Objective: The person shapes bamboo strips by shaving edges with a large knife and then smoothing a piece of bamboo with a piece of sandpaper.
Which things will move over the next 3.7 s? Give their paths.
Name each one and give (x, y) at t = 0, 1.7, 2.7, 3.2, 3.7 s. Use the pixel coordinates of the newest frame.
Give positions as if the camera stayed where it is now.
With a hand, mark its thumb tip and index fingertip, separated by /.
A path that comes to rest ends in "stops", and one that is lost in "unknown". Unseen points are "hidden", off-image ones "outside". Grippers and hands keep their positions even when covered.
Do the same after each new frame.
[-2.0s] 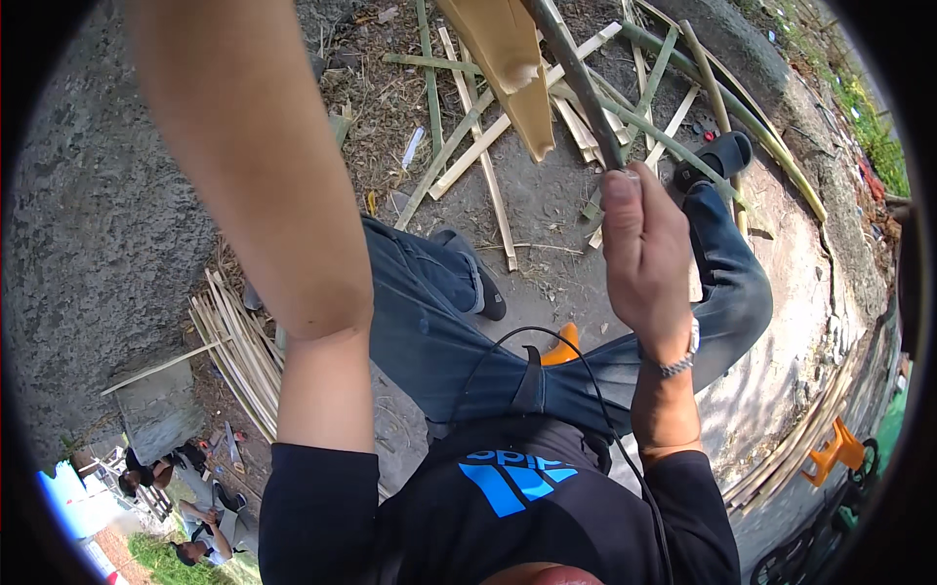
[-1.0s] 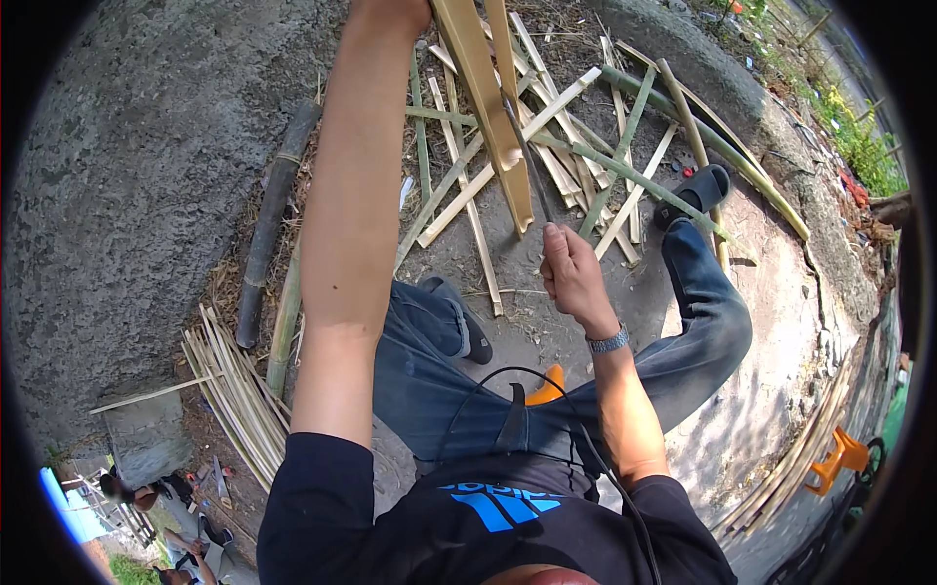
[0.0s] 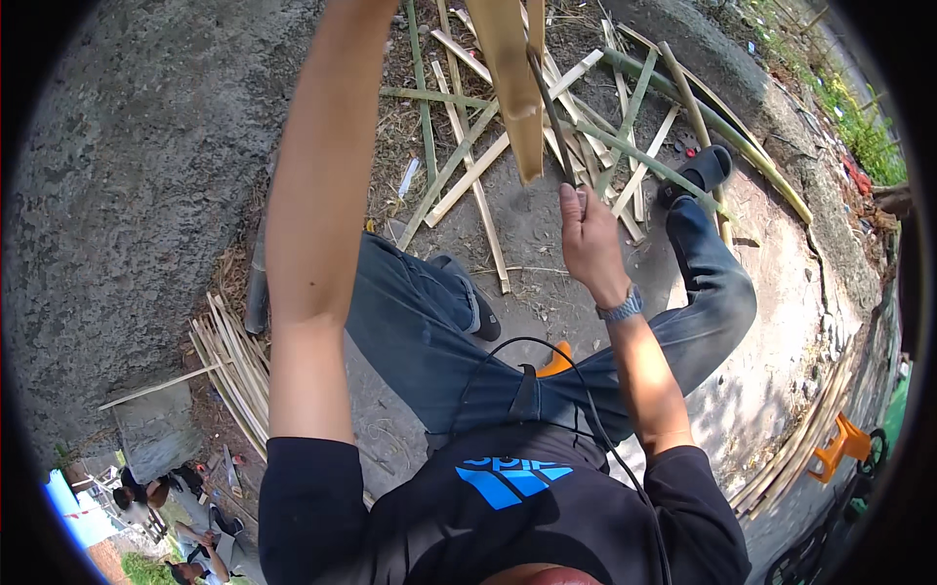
large knife: (555, 124) (563, 119) (517, 172) (529, 161) (562, 173)
wide split bamboo piece: (505, 51) hidden (487, 75) (461, 58) (511, 73)
thin pale bamboo strip: (536, 26) hidden (501, 57) (484, 34) (535, 59)
right hand: (576, 192)/(582, 216) (602, 212)/(621, 220) (503, 230)/(515, 240) (546, 220)/(567, 236) (566, 217)/(581, 228)

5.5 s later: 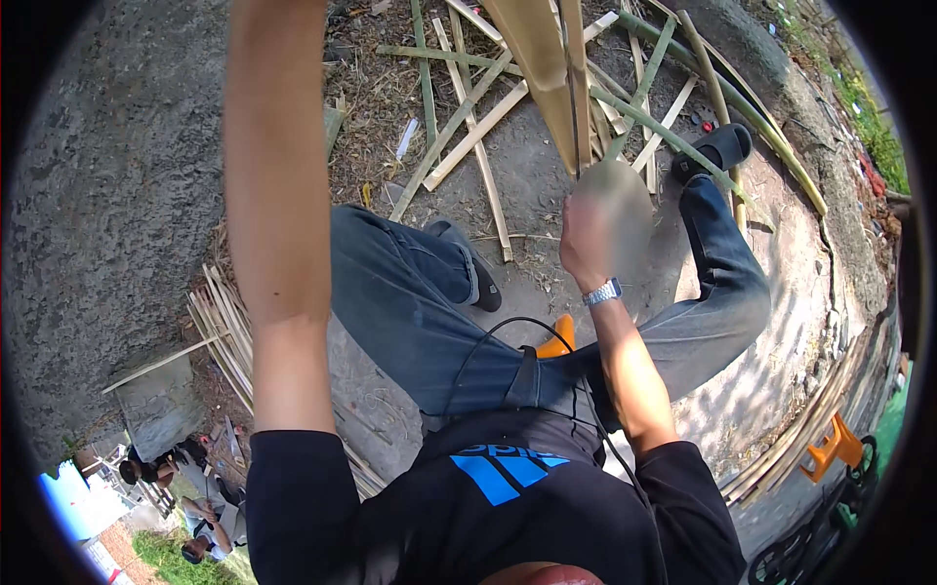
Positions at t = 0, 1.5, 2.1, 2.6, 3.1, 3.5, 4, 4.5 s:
large knife: (572, 102) (566, 144) (550, 182) (547, 185) (544, 188) (536, 201) (531, 203) (555, 135)
wide split bamboo piece: (534, 44) hidden (501, 44) (521, 31) (502, 44) (492, 51) (494, 52) (519, 35)
thin pale bamboo strip: (575, 51) hidden (531, 45) (546, 37) (533, 53) (525, 63) (516, 61) (549, 42)
right hand: (568, 201)/(575, 216) (573, 206)/(575, 230) (551, 216)/(551, 246) (547, 216)/(535, 255) (543, 222)/(542, 248) (547, 231)/(543, 263) (535, 228)/(532, 263) (554, 194)/(553, 213)

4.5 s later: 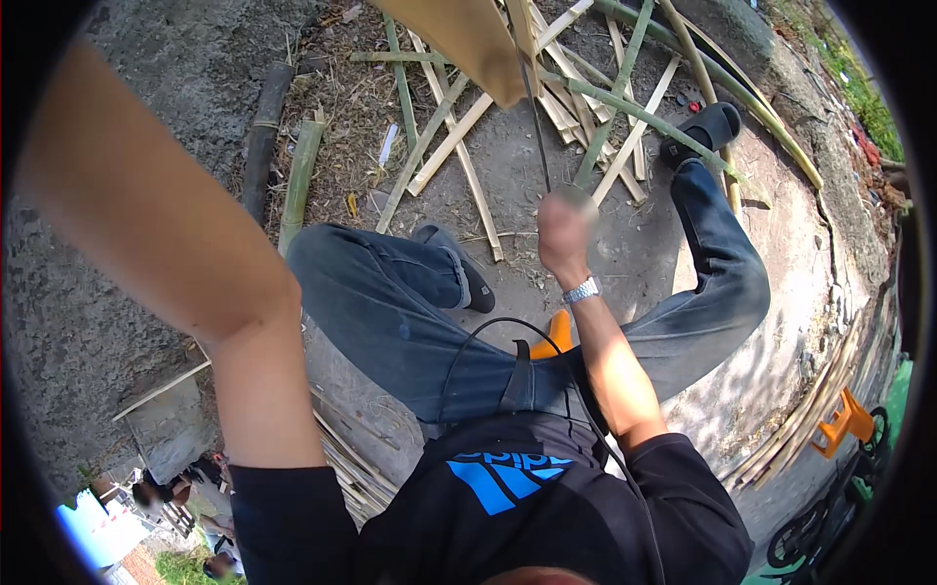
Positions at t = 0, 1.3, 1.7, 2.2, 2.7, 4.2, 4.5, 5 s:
large knife: (537, 129) (565, 195) (552, 237) (628, 17) (573, 126) outside hidden hidden
wide split bamboo piece: (468, 32) (348, 52) (285, 67) (232, 97) (242, 115) outside outside outside
thin pale bamboo strip: (523, 32) (662, 168) (644, 148) outside outside stops
right hand: (539, 191)/(541, 210) (555, 221)/(556, 252) (555, 274)/(550, 297) (618, 76)/(622, 94) (582, 187)/(585, 211) (611, 110)/(596, 128) outside outside/(626, 8)

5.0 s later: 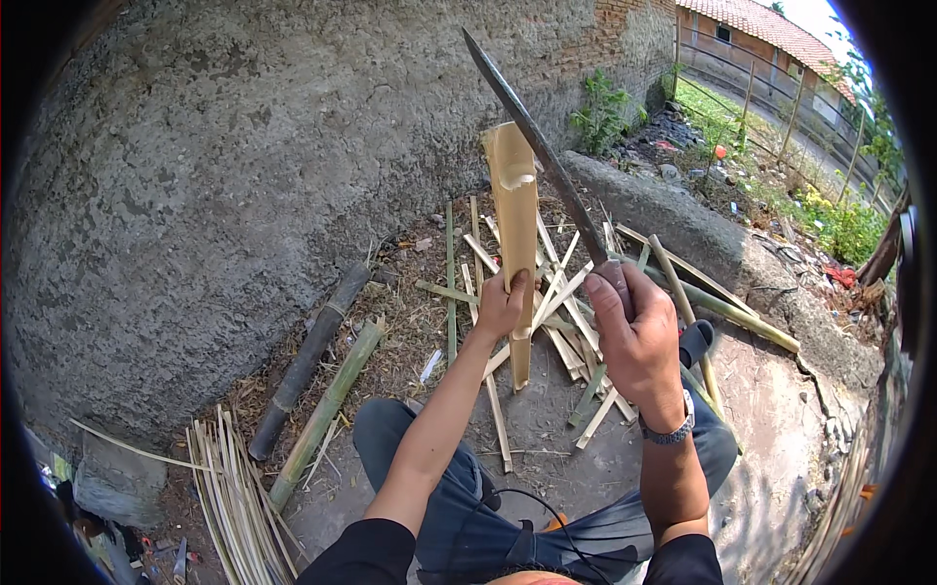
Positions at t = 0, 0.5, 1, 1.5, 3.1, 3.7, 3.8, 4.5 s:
large knife: (548, 161) (586, 136) (550, 175) (514, 193) (565, 187) (519, 188) (544, 185) (592, 164)
wide split bamboo piece: (517, 249) (525, 244) (517, 255) (484, 248) (533, 254) (504, 243) (520, 229) (534, 201)
left hand: (526, 268)/(530, 275) (532, 263)/(536, 272) (523, 280)/(542, 275) (487, 276)/(510, 275) (521, 228)/(559, 236) (493, 220)/(525, 238) (478, 219)/(505, 230) (523, 192)/(519, 189)
right hand: (592, 278)/(595, 286) (617, 245)/(618, 261) (594, 279)/(595, 296) (536, 332)/(554, 317) (630, 272)/(637, 299) (549, 278)/(559, 312) (519, 274)/(523, 310) (626, 232)/(627, 277)

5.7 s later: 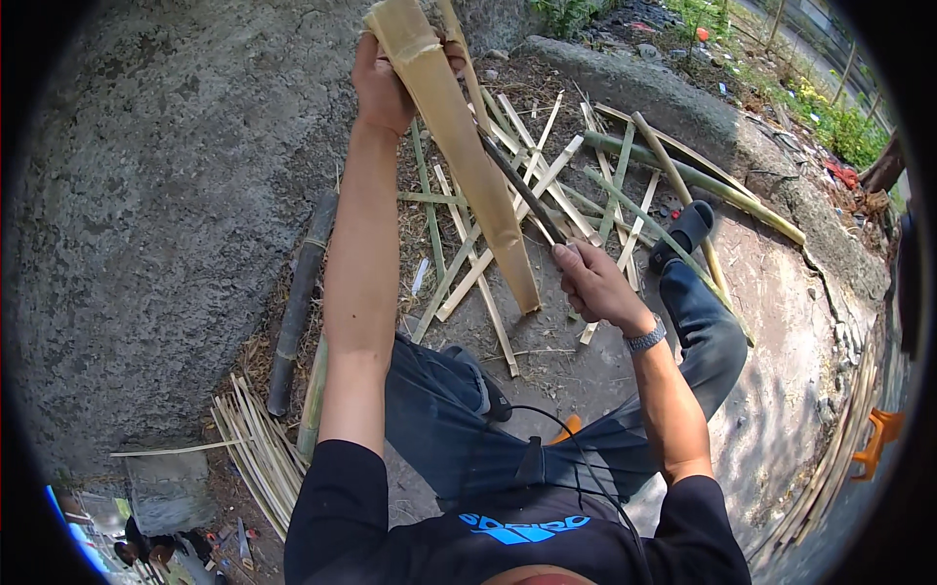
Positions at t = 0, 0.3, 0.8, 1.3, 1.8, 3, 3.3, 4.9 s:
large knife: (520, 187) (515, 186) (497, 212) (540, 203) (518, 209) (526, 195) (541, 253) (545, 240)
wide split bamboo piece: (457, 139) (456, 136) (427, 166) (489, 162) (450, 148) (480, 175) (460, 182) hidden
left hand: (365, 23)/(438, 25) (394, 27)/(446, 26) (337, 69)/(392, 53) (303, 47)/(383, 15) (354, 48)/(424, 42) (342, 13)/outside (344, 125)/(407, 99) unknown
right hand: (559, 243)/(566, 270) (552, 247)/(559, 277) (530, 269)/(553, 297) (563, 253)/(576, 277) (556, 256)/(562, 284) (569, 287)/(583, 298) (573, 317)/(583, 324) (553, 285)/(565, 308)

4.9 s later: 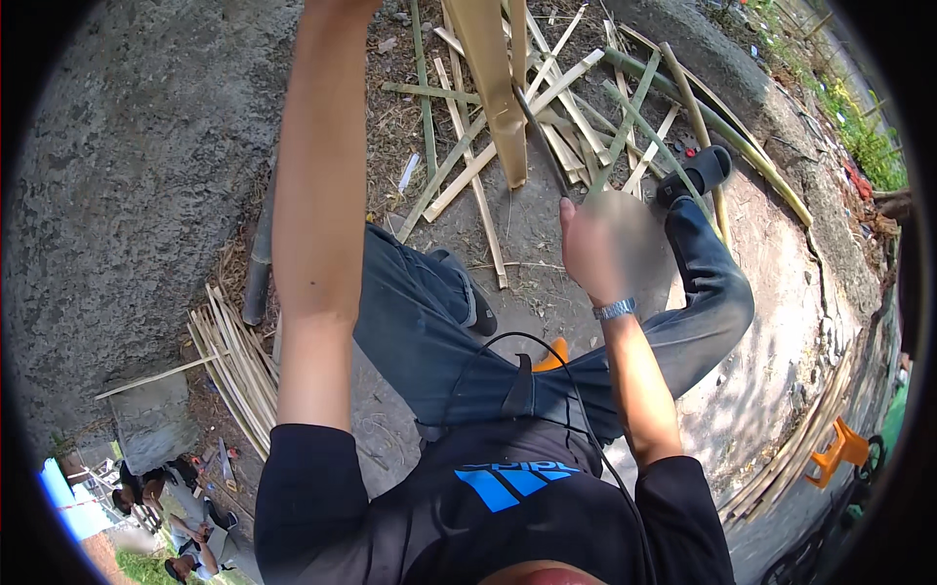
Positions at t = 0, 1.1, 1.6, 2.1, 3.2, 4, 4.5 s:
large knife: (542, 142) (493, 140) (496, 145) (513, 131) (506, 137) (487, 108) (507, 166)
wide split bamboo piece: hidden (436, 43) (404, 36) hidden (449, 51) (441, 50) (437, 49)
right hand: (550, 195)/(559, 222) (518, 189)/(511, 229) (528, 204)/(532, 235) (550, 211)/(567, 226) (527, 195)/(537, 225) (541, 195)/(563, 237) (532, 215)/(542, 247)

